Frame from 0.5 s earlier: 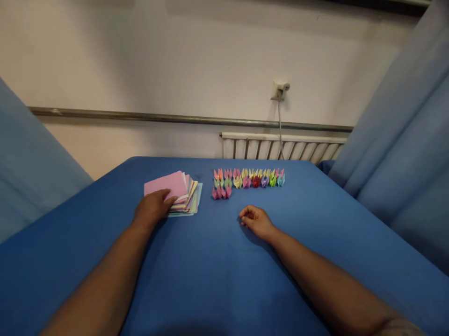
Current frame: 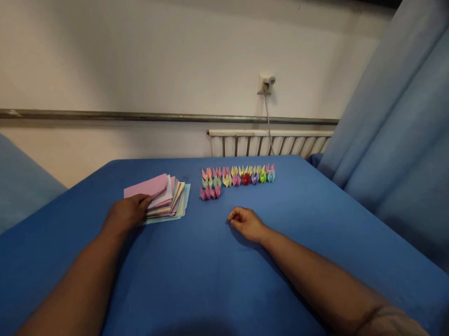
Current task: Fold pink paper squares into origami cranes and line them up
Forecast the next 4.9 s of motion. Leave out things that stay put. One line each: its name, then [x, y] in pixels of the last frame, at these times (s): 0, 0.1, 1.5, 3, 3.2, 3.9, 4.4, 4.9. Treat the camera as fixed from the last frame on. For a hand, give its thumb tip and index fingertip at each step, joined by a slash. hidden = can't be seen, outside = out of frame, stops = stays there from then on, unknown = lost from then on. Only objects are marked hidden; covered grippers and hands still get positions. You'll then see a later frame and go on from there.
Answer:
pink paper square: [147, 189] [147, 189] [152, 191] [153, 190] [152, 191] [178, 179] [234, 220] [232, 200]
left hand: [151, 200]/[150, 201] [150, 199]/[147, 202] [159, 202]/[156, 201] [158, 202]/[152, 207] [159, 200]/[153, 208] [171, 197]/[174, 192] [217, 231]/[221, 236] [213, 212]/[211, 196]
right hand: [233, 223]/[228, 221] [233, 223]/[228, 221] [235, 227]/[231, 227] [235, 227]/[230, 227] [234, 227]/[230, 227] [228, 218]/[230, 220] [241, 207]/[240, 206] [243, 200]/[243, 195]

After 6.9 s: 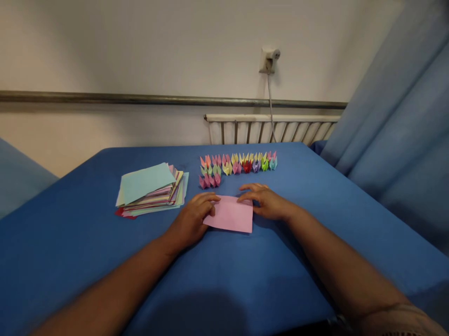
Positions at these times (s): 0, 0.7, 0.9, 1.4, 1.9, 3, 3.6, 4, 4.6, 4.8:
pink paper square: [231, 214] [233, 216] [233, 209] [231, 207] [227, 206] [229, 213] [236, 196] [234, 197] [224, 202] [223, 203]
left hand: [209, 217]/[216, 216] [219, 233]/[226, 210] [226, 231]/[225, 221] [219, 219]/[219, 212] [221, 215]/[216, 195] [221, 213]/[220, 223] [215, 203]/[214, 210] [211, 201]/[209, 203] [213, 205]/[211, 211] [213, 205]/[211, 208]
right hand: [250, 209]/[238, 204] [256, 210]/[251, 210] [252, 210]/[252, 211] [244, 208]/[249, 197] [236, 211]/[241, 208] [235, 210]/[244, 218] [245, 191]/[253, 200] [242, 193]/[250, 201] [244, 200]/[247, 200] [239, 201]/[235, 199]

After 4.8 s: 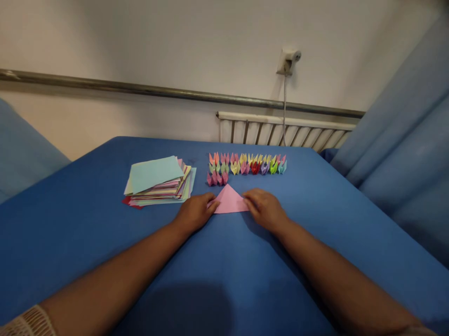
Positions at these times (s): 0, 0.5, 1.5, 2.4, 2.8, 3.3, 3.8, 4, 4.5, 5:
left hand: [219, 202]/[216, 205] [242, 258]/[237, 217] [238, 248]/[233, 212] [235, 237]/[224, 206] [238, 244]/[231, 211] [241, 236]/[237, 201] [238, 231]/[232, 196] [243, 229]/[238, 197] [235, 254]/[229, 214] [227, 226]/[215, 207]
right hand: [246, 201]/[241, 198] [231, 230]/[224, 213] [258, 214]/[261, 216] [236, 222]/[231, 212] [244, 216]/[241, 214] [223, 224]/[226, 198] [227, 222]/[233, 198] [229, 224]/[230, 199] unknown

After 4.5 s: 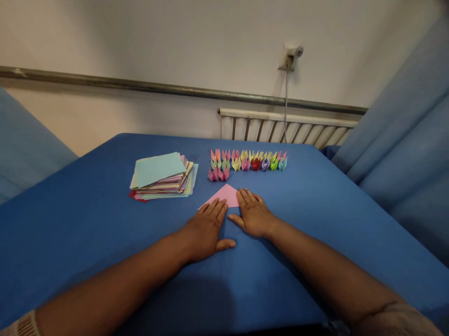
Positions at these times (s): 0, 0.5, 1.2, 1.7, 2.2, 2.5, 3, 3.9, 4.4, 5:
pink paper square: [227, 197] [227, 197] [229, 197] [227, 198] [241, 217] [244, 220] [243, 209] [237, 198] [237, 200] [232, 198]
left hand: [235, 246]/[230, 209] [227, 220]/[216, 202] [228, 213]/[224, 190] [225, 207]/[219, 180] [227, 217]/[238, 216] [228, 219]/[240, 218] [222, 217]/[234, 210] [228, 206]/[225, 202] [226, 211]/[231, 211] [227, 201]/[224, 188]

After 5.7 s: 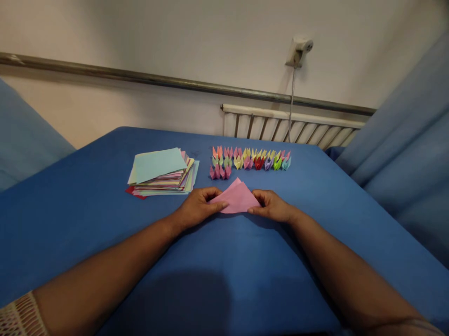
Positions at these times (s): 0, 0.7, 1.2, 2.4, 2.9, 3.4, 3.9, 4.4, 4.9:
pink paper square: [236, 198] [240, 209] [242, 206] [237, 205] [232, 201] stops
left hand: [229, 204]/[225, 205] [231, 207]/[228, 214] [232, 209]/[226, 213] [232, 208]/[230, 197] [223, 202]/[221, 192] [248, 243]/[246, 210] [215, 241]/[207, 205] [243, 243]/[243, 206] [247, 245]/[245, 208]
right hand: [248, 213]/[251, 207] [241, 206]/[239, 203] [245, 195]/[249, 201] [241, 195]/[245, 201] [231, 229]/[228, 209] [232, 237]/[226, 215] [229, 234]/[225, 213] [235, 233]/[238, 208] [245, 216]/[246, 198]

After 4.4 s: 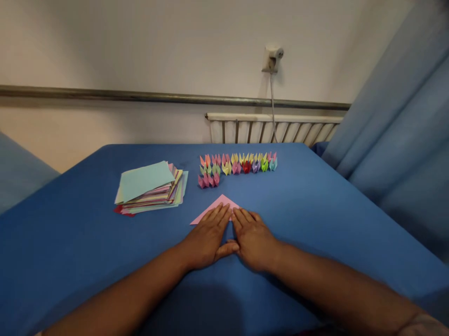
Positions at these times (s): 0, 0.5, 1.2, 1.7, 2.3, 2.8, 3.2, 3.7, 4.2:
pink paper square: [222, 207] [223, 210] [222, 211] [221, 210] [225, 211] [225, 210] [226, 209] [217, 200] [223, 194]
left hand: [237, 251]/[234, 213] [240, 251]/[236, 214] [233, 243]/[224, 204] [231, 241]/[222, 211] [235, 249]/[230, 215] [220, 223]/[215, 199] [217, 212]/[217, 214] [208, 201]/[208, 198] [204, 207]/[207, 186]
right hand: [229, 241]/[230, 215] [236, 223]/[237, 205] [220, 222]/[222, 201] [221, 221]/[223, 201] [236, 205]/[231, 194] [237, 196]/[230, 191] [239, 183]/[231, 186] [228, 199]/[228, 195] [238, 189]/[243, 171]

